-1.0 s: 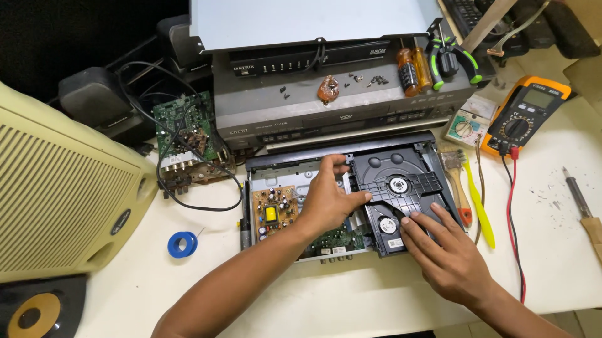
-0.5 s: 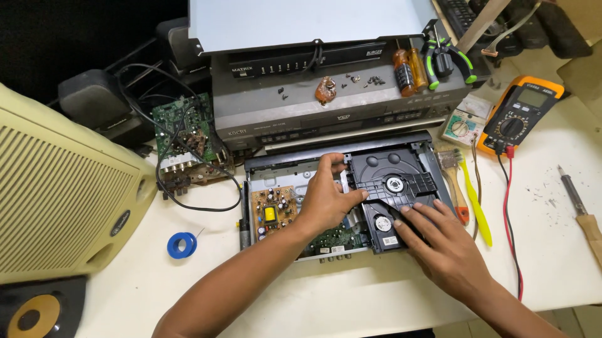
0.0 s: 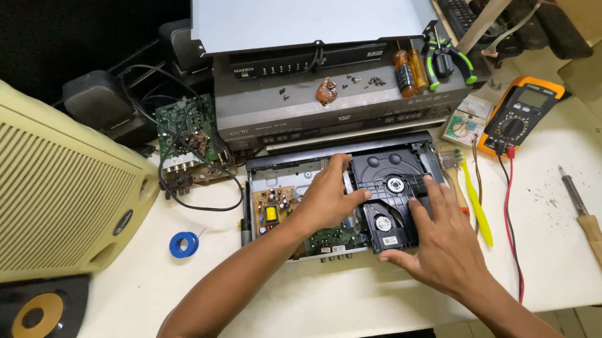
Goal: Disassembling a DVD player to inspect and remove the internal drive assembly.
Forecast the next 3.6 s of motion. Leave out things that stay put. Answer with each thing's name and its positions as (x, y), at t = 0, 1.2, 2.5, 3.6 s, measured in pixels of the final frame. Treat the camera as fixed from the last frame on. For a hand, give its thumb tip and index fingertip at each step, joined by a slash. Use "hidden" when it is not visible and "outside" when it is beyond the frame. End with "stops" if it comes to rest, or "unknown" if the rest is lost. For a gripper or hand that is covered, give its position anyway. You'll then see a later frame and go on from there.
black DVD drive assembly: (395, 196) (392, 200) (399, 207) (408, 226)
left hand: (371, 194)/(350, 160) (329, 153)/(343, 141) (340, 168)/(363, 133) (338, 165)/(356, 140)
right hand: (379, 258)/(411, 201) (419, 194)/(418, 169) (439, 201)/(439, 175) (444, 209)/(431, 187)

